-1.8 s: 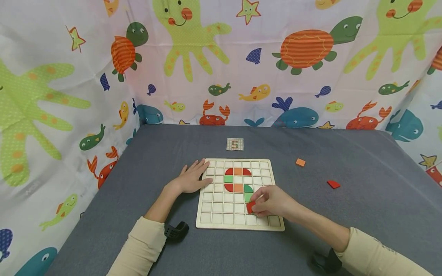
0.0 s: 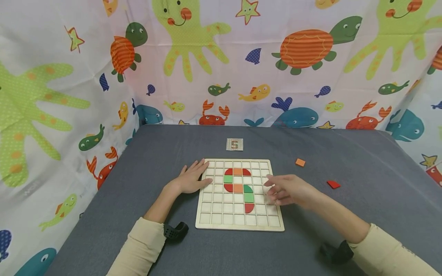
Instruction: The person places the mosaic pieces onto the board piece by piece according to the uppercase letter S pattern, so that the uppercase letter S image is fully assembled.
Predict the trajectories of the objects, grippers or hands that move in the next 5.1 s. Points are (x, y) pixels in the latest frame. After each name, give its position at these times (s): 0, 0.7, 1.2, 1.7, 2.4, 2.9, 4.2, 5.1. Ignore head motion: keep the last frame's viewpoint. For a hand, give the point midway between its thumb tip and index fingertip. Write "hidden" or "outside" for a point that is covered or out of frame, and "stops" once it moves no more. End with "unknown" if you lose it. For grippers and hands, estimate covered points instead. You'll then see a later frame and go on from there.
orange square mosaic piece: (300, 163) (300, 163) (300, 163) (300, 163) (300, 163) (300, 163) (302, 162) (292, 168)
right hand: (266, 181) (290, 163) (300, 154) (305, 148) (302, 146) (299, 157) (300, 160) (289, 164)

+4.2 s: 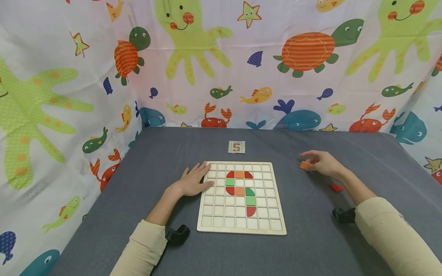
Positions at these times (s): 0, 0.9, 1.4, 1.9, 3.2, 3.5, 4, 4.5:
orange square mosaic piece: (305, 165) (294, 170) (284, 173) (274, 177) (252, 194) (249, 197) (245, 203) (242, 207)
right hand: (302, 162) (291, 166) (282, 169) (270, 173) (250, 190) (246, 194) (243, 200) (240, 204)

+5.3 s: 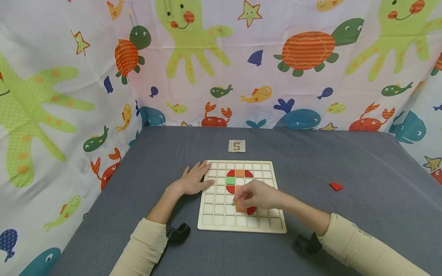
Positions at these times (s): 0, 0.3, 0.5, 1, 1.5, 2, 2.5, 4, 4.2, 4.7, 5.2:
right hand: (239, 205) (240, 204) (239, 202) (239, 204) (238, 203) (240, 193) (253, 175) (302, 160) (308, 160) (323, 160) (330, 164)

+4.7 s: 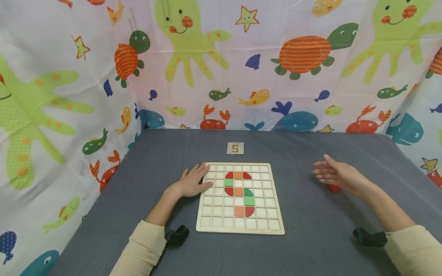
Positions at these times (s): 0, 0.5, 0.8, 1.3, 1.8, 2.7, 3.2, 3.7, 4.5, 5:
red quarter-circle mosaic piece: (334, 188) (334, 188) (334, 188) (334, 188) (333, 188) (335, 187) (336, 184) (329, 182) (307, 183) (295, 184)
right hand: (320, 161) (328, 165) (330, 166) (333, 171) (331, 183) (330, 186) (331, 184) (325, 181) (306, 183) (293, 185)

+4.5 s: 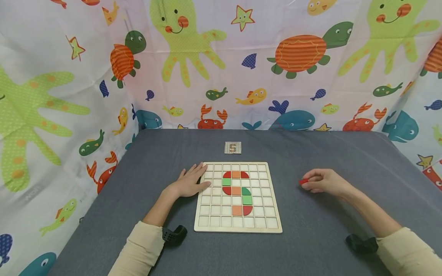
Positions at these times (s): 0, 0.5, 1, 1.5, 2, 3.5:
red quarter-circle mosaic piece: (304, 182) (292, 182) (278, 183) (267, 185) (253, 188) (225, 202)
right hand: (303, 182) (290, 184) (276, 184) (264, 185) (252, 189) (223, 204)

